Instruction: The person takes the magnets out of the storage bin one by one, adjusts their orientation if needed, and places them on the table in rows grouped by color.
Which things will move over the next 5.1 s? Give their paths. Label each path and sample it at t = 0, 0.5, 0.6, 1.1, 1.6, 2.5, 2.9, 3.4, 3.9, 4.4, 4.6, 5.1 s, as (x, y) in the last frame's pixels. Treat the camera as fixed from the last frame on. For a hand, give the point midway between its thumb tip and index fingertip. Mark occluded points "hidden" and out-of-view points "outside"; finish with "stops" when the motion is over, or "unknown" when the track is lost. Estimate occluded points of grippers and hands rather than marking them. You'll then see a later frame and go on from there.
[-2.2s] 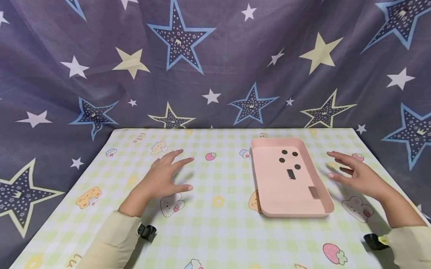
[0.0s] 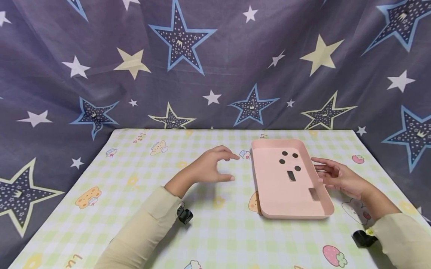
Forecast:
left hand: (231, 168) (243, 165) (245, 165) (256, 162) (267, 160) (285, 160) (287, 158) (292, 160) (291, 167) (288, 175) (288, 176) (285, 177)

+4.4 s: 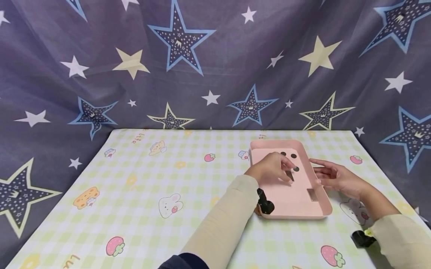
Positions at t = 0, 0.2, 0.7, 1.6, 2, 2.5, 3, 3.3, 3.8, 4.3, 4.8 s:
dark rectangular magnet: (290, 176) (290, 176) (288, 177) (289, 175) (290, 172) (287, 168) (277, 162) (269, 158) (258, 156) (249, 156) (240, 160)
left hand: (287, 176) (287, 177) (283, 177) (285, 177) (285, 172) (281, 168) (272, 162) (264, 157) (253, 156) (244, 156) (235, 159)

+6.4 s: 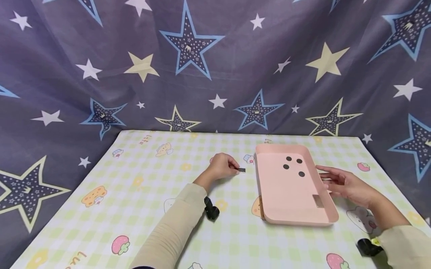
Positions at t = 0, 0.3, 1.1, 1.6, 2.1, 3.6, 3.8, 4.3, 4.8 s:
left hand: (233, 170) (234, 169) (238, 160) (246, 157) (257, 156) (283, 155) (288, 155) (298, 160) (308, 166)

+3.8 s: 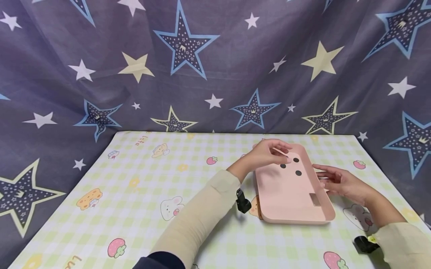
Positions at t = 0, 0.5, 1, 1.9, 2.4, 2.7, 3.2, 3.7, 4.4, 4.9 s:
left hand: (284, 154) (294, 159) (304, 165) (306, 188) (306, 194) (306, 197) (306, 196) (306, 197) stops

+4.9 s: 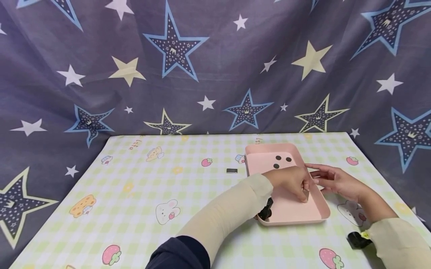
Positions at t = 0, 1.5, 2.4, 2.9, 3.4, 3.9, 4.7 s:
shiny silver rectangular magnet: (306, 194) (301, 180) (290, 167) (276, 165) (260, 162) (244, 161) (218, 167)
left hand: (298, 196) (295, 179) (285, 163) (271, 162) (256, 159) (241, 158) (214, 162)

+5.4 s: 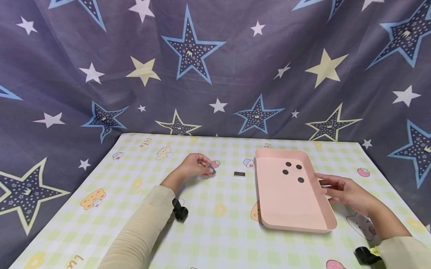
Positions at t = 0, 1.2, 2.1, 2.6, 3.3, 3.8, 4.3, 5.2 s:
left hand: (207, 168) (206, 172) (208, 173) (208, 172) (216, 166) (227, 165) (239, 165) (266, 162)

